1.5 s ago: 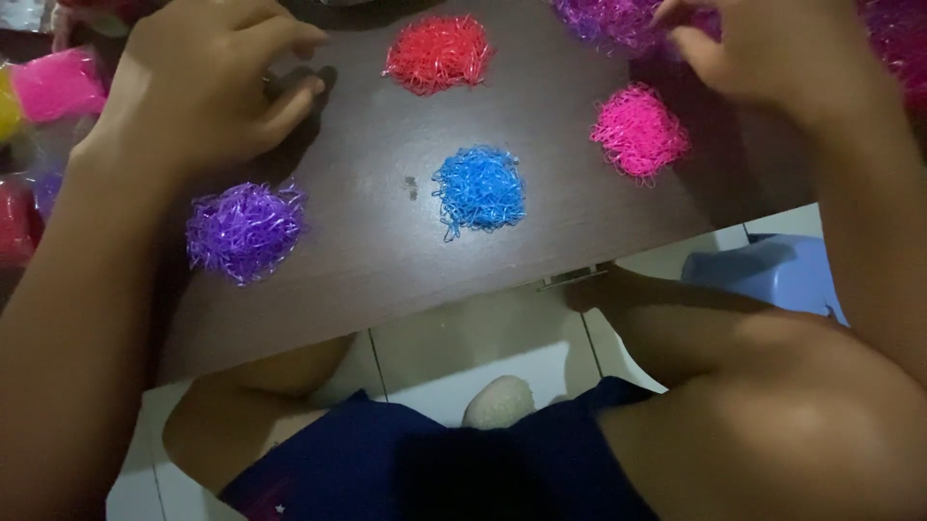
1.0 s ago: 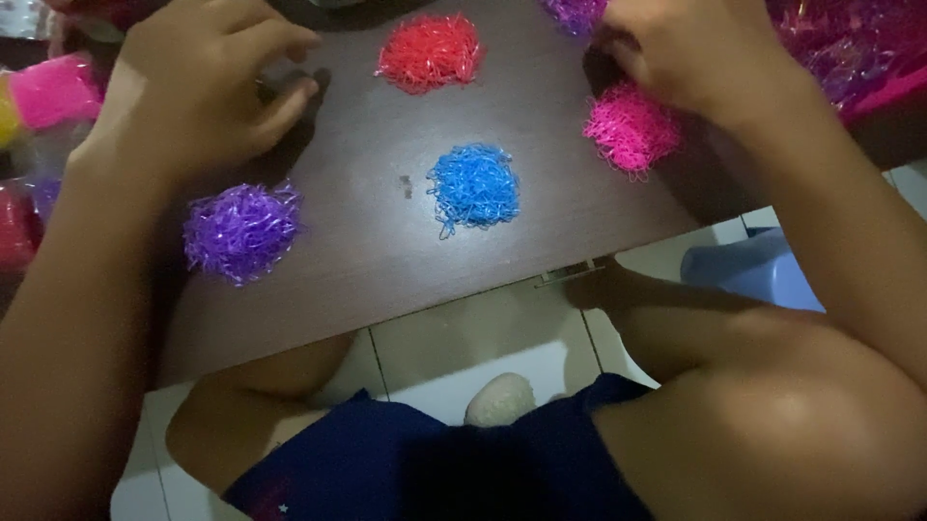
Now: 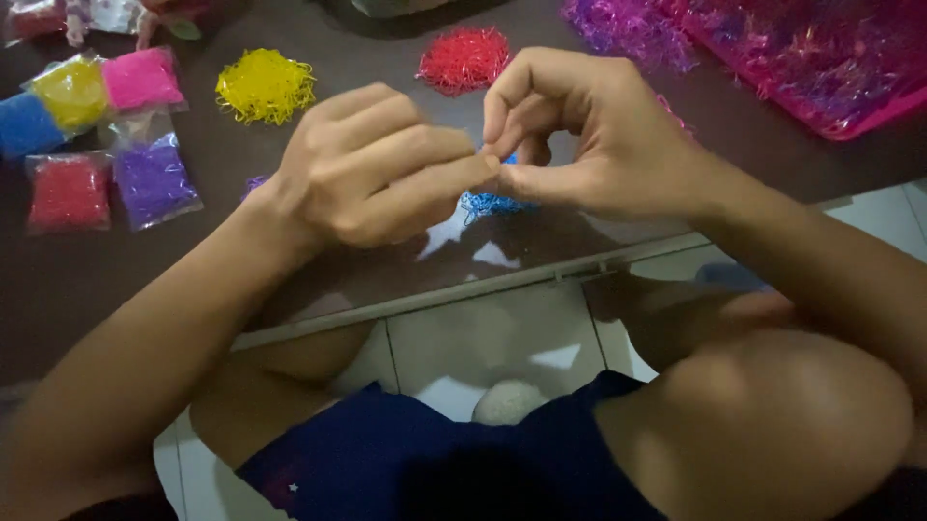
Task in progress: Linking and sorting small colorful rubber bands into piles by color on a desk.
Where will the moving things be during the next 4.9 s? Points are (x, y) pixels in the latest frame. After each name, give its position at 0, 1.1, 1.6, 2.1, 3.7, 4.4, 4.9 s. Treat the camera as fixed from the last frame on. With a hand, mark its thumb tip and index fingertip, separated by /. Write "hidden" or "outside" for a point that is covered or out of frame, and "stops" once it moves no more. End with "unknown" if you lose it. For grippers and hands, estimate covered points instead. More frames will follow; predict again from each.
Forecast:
small purple rubber band: (488, 156) (276, 200) hidden hidden hidden hidden hidden
left hand: (475, 157)/(488, 154) (264, 202)/(265, 198) (262, 161)/(251, 146) (345, 13)/(318, 15) (350, 22)/(341, 29) (358, 23)/(351, 28) unknown
right hand: (490, 185)/(490, 150) (663, 32)/(672, 12) (723, 25)/(708, 7) (627, 44)/(651, 4) (664, 0)/outside (660, 14)/outside (659, 4)/(678, 7)

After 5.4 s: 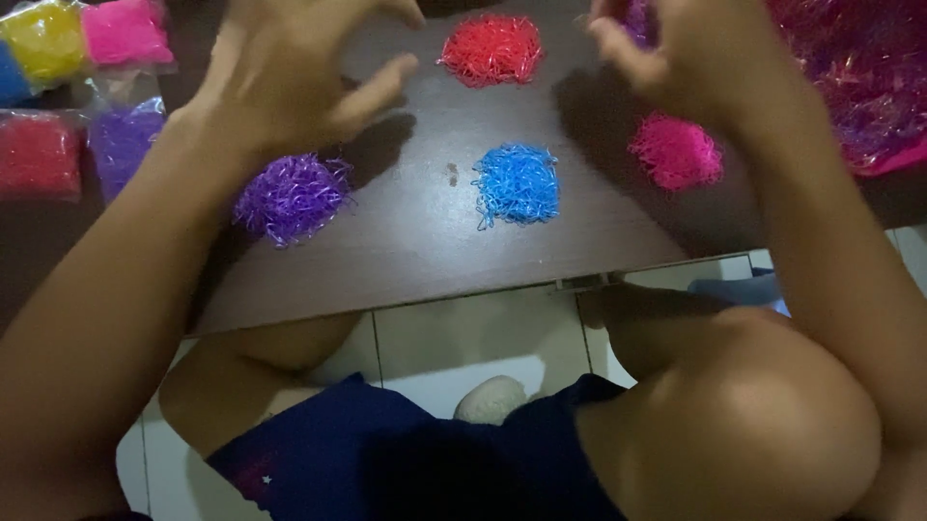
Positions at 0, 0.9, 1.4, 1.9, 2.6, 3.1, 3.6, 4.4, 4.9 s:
right hand: (610, 27)/(621, 18) (549, 39)/(560, 6) (591, 41)/(607, 16) outside (668, 56)/(674, 32) (637, 57)/(658, 39) (666, 47)/(664, 34) (560, 15)/(570, 7) (701, 32)/(705, 1)

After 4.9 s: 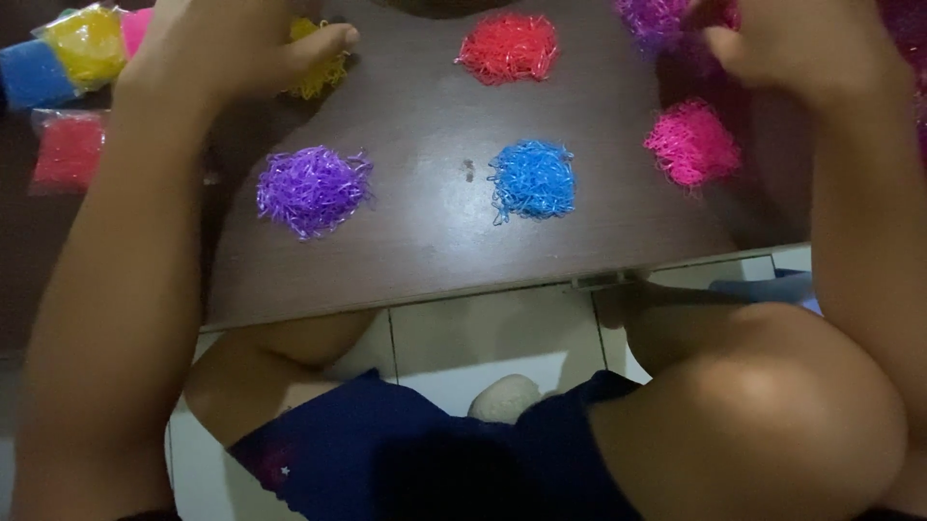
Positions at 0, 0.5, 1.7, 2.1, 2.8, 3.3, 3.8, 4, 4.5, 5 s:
right hand: (724, 35)/(728, 5) (714, 38)/(737, 7) (710, 114)/(688, 95) (716, 108)/(661, 108) (726, 107)/(695, 87) (685, 129)/(671, 116) (764, 91)/(701, 80) (797, 59)/(733, 48) (735, 117)/(654, 126) (804, 43)/(774, 20)

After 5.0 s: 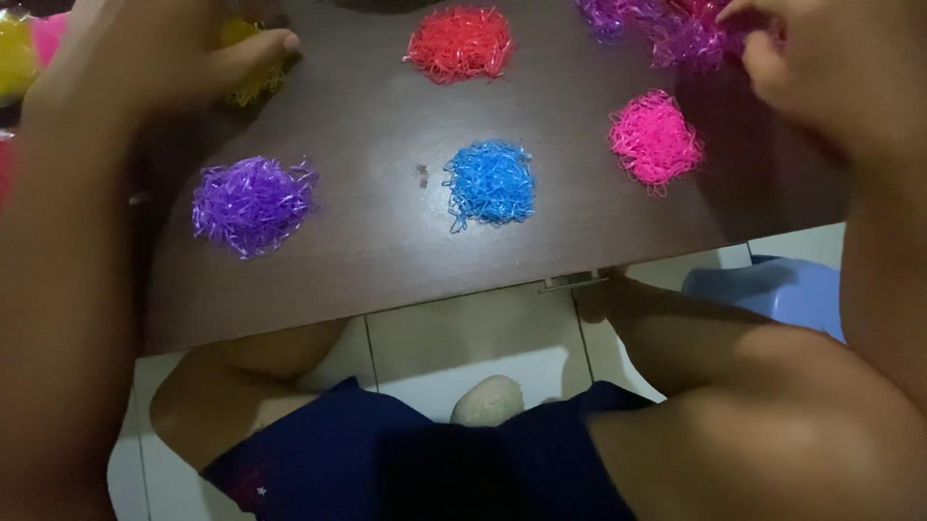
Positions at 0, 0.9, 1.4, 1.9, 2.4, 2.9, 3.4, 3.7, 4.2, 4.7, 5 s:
left hand: (283, 42)/(257, 15) (275, 38)/(243, 8) (277, 40)/(243, 13) (283, 40)/(253, 12) (294, 44)/(256, 13) (295, 44)/(252, 9) (295, 46)/(254, 5) (291, 47)/(259, 3) (292, 50)/(264, 4) stops
right hand: (765, 30)/(734, 7) (676, 24)/(686, 11) (680, 8)/(700, 0) (645, 30)/(643, 18) (639, 34)/(627, 22) (628, 49)/(621, 21) (624, 59)/(619, 40) (623, 60)/(616, 41) (648, 67)/(615, 61) (657, 47)/(623, 29) (630, 57)/(623, 48)

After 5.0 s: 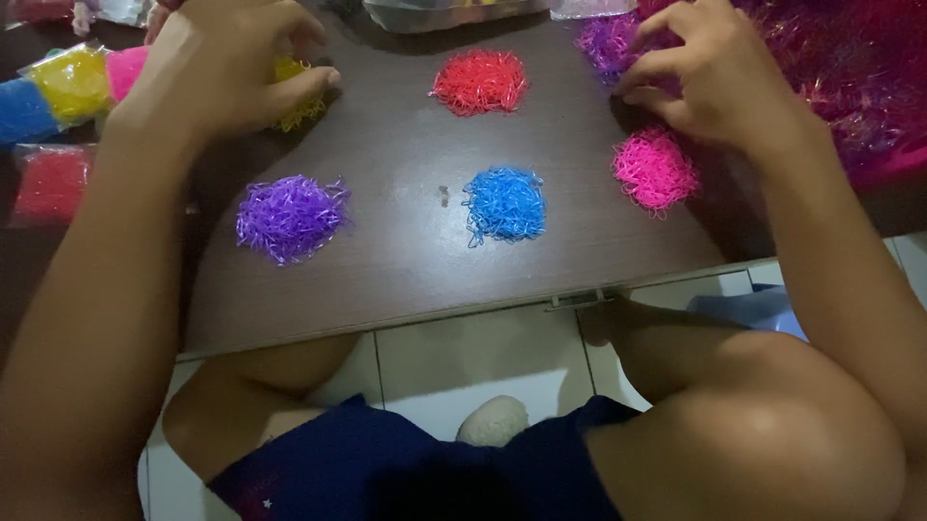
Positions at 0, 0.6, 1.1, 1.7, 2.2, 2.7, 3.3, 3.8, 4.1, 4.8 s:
small purple rubber band: hidden hidden hidden hidden (556, 100) (501, 183) (499, 198) (494, 171) (489, 168) (483, 175)
left hand: (328, 78)/(310, 36) (325, 77)/(306, 43) (331, 76)/(314, 40) (337, 72)/(321, 38) (442, 114)/(445, 81) (483, 186)/(495, 182) (482, 183)/(482, 185) (481, 171)/(478, 168) (474, 170)/(478, 164) (472, 183)/(487, 169)
right hand: (635, 86)/(629, 78) (553, 151)/(549, 141) (646, 65)/(647, 54) (612, 97)/(626, 80) (568, 106)/(570, 96) (512, 207)/(498, 187) (515, 209)/(506, 191) (498, 173)/(497, 165) (488, 162)/(494, 165) (489, 182)/(499, 182)

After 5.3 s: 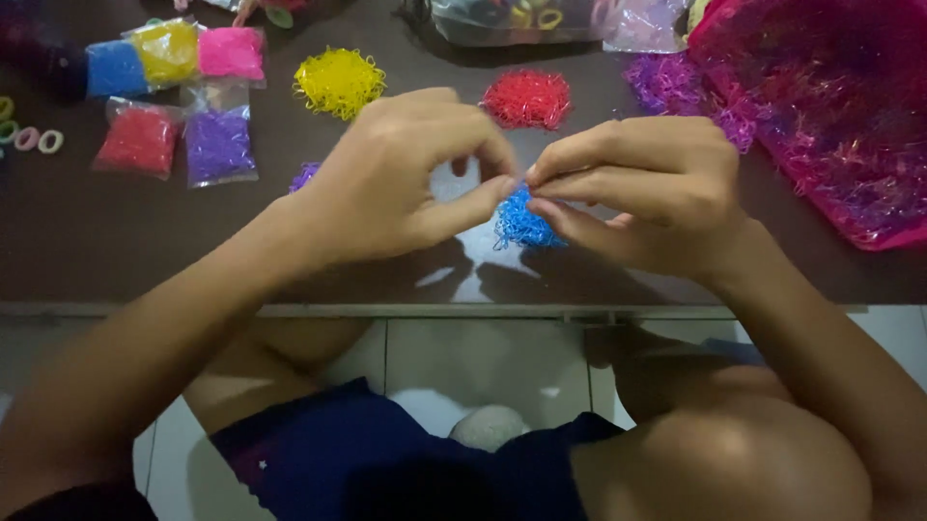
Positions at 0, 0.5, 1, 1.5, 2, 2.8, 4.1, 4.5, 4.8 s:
small purple rubber band: (521, 182) (321, 194) hidden hidden hidden hidden hidden hidden hidden
left hand: (495, 186)/(493, 178) (312, 193)/(313, 198) (312, 199)/(312, 198) (351, 129)/(339, 108) (448, 66)/(451, 39) (434, 104)/(437, 84) (427, 94)/(428, 77) stops
right hand: (537, 191)/(546, 191) (560, 180)/(583, 191) (750, 42)/(753, 55) (773, 146)/(762, 112) (757, 135)/(768, 121) (778, 129)/(779, 110) (778, 145)/(780, 139) (745, 144)/(755, 133) (768, 102)/(777, 92)

